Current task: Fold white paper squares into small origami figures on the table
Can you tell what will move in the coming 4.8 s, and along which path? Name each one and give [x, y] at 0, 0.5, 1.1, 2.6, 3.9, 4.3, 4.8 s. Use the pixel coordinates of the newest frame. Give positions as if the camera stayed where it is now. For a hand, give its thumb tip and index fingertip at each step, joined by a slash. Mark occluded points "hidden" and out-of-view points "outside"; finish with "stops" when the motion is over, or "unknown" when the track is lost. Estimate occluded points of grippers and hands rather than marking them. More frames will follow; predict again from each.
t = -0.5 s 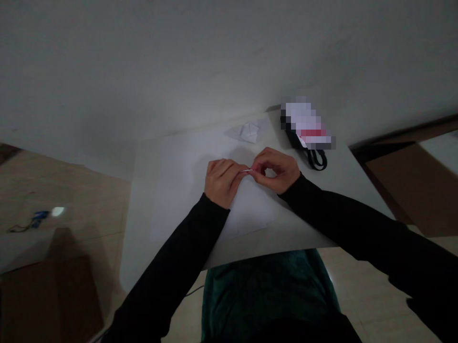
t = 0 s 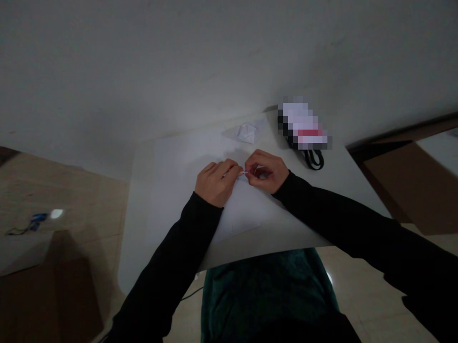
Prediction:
small folded white paper: [242, 173] [236, 178] [231, 160] [233, 160] [225, 157] stops
left hand: [241, 173]/[241, 173] [233, 177]/[234, 177] [234, 165]/[232, 163] [233, 163]/[232, 162] [226, 159]/[226, 159] [218, 162]/[212, 158] [224, 164]/[217, 158]
right hand: [248, 178]/[247, 175] [240, 181]/[240, 177] [238, 161]/[239, 162] [249, 159]/[245, 162] [231, 152]/[230, 152] [235, 155]/[233, 154] [230, 157]/[232, 155]

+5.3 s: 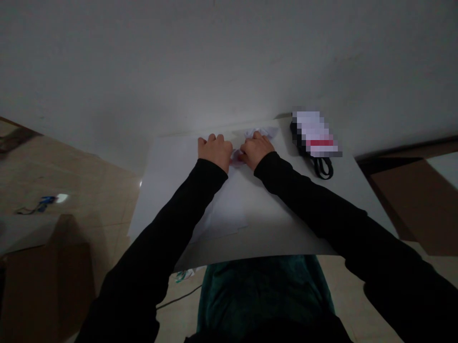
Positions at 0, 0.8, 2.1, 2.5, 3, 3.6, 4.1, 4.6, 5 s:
small folded white paper: [235, 155] [236, 158] [238, 158] [242, 160] [260, 147] [256, 150] stops
white paper sheet: [177, 186] [177, 186] [177, 186] [177, 186] [177, 186] [176, 186] [176, 180] [194, 124] [232, 141]
left hand: [229, 157]/[228, 157] [231, 162]/[230, 156] [233, 164]/[228, 159] [241, 164]/[237, 160] [222, 145]/[215, 134] [170, 171]/[139, 165] [139, 162]/[136, 163] [150, 123]/[144, 135] [193, 143]/[191, 160]
right hand: [240, 154]/[243, 156] [241, 154]/[244, 154] [247, 151]/[247, 153] [246, 160]/[247, 158] [265, 143]/[268, 142] [220, 198]/[213, 186] [215, 192]/[212, 181] [245, 141]/[251, 158] [273, 135]/[276, 145]

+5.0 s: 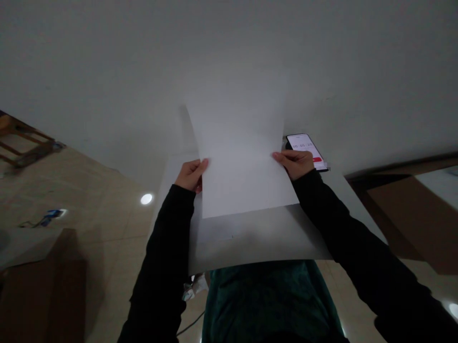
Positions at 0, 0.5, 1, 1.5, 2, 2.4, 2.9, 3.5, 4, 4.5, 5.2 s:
white paper sheet: [240, 158] [247, 164] [251, 165] [262, 137] [231, 152] [214, 144] [259, 154] [259, 162] [259, 159] stops
left hand: [209, 160]/[206, 173] [220, 170]/[219, 179] [220, 165]/[219, 177] [206, 153]/[209, 148] [212, 156]/[222, 157] [212, 156]/[207, 155] [247, 159]/[227, 135] [241, 163]/[240, 152] [237, 162]/[238, 155] [239, 161]/[239, 154] [241, 166]/[238, 159]
right hand: [272, 154]/[275, 162] [274, 157]/[273, 153] [274, 158]/[276, 163] [285, 150]/[283, 146] [268, 173]/[252, 165] [251, 188]/[259, 147] [264, 163]/[268, 158] [264, 166]/[267, 159] [258, 168]/[265, 165] [257, 169]/[265, 164] [255, 170]/[262, 166]

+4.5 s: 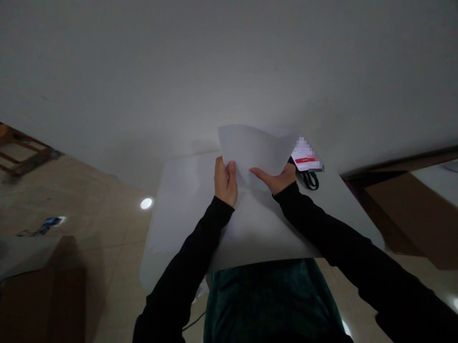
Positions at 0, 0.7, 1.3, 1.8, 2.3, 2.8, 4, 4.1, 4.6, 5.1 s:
white paper sheet: [254, 158] [252, 158] [251, 159] [246, 163] [250, 166] [253, 169] [247, 169] [245, 168] [243, 168] [237, 164]
left hand: [234, 164]/[234, 157] [237, 169]/[234, 162] [229, 162]/[225, 157] [226, 161]/[226, 165] [231, 163]/[228, 168] [233, 164]/[231, 169] [228, 164]/[226, 169] [227, 163]/[224, 169] [222, 164]/[220, 170] [217, 162]/[215, 169]
right hand: [252, 171]/[260, 166] [250, 172]/[257, 168] [248, 175]/[256, 170] [245, 181]/[250, 175] [273, 154]/[278, 146] [281, 146]/[287, 139] [268, 153]/[270, 157] [263, 158]/[269, 164] [260, 164]/[267, 169] [254, 168]/[258, 169]

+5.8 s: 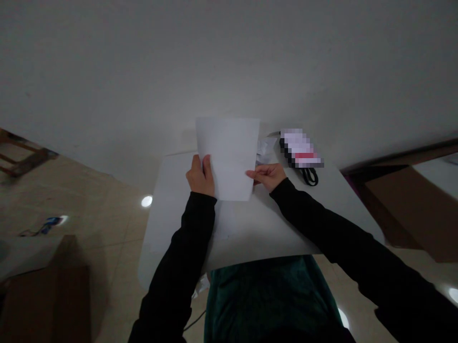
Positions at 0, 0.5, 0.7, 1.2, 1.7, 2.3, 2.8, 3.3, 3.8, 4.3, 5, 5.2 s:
white paper sheet: [230, 158] [222, 155] [221, 155] [212, 151] [216, 124] [244, 181] [240, 189] [243, 186] [242, 187] [240, 188] [244, 174] [247, 182]
left hand: [207, 157]/[207, 164] [201, 155]/[202, 163] [199, 155]/[200, 163] [192, 154]/[194, 164] [183, 156]/[176, 148] [239, 171]/[237, 171] [241, 171]/[240, 172] [231, 168]/[232, 169] [239, 170]/[240, 169] [235, 171]/[235, 171] [219, 158]/[217, 146] [241, 163]/[241, 161]
right hand: [245, 172]/[251, 178] [241, 177]/[244, 182] [239, 178]/[244, 184] [236, 182]/[239, 189] [264, 154]/[260, 151] [253, 162]/[249, 164] [246, 168]/[246, 171] [278, 147]/[276, 148] [245, 166]/[244, 171] [248, 164]/[246, 171] [265, 150]/[269, 154] [262, 153]/[264, 156]

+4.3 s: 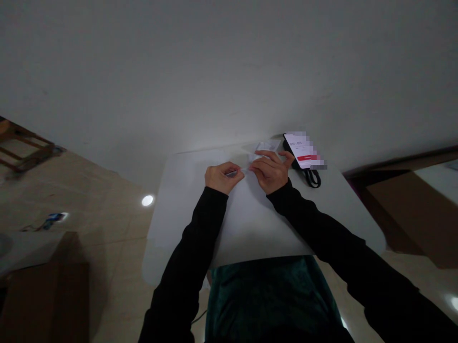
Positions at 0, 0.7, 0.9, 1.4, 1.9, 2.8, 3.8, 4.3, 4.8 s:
white paper sheet: [245, 188] [249, 174] [251, 182] [251, 190] [250, 184] [248, 150] [241, 157] [235, 158] [205, 154]
left hand: [240, 171]/[240, 171] [225, 158]/[224, 146] [246, 163]/[246, 161] [243, 169]/[244, 169] [236, 168]/[234, 167] [207, 152]/[213, 149] [221, 158]/[223, 157] [227, 159]/[225, 157] [195, 150]/[191, 153]
right hand: [253, 164]/[251, 171] [270, 151]/[274, 155] [267, 154]/[269, 157] [261, 161]/[257, 167] [267, 156]/[264, 161] [279, 142]/[282, 143] [266, 152]/[268, 152] [262, 161]/[258, 156] [232, 194]/[264, 151]

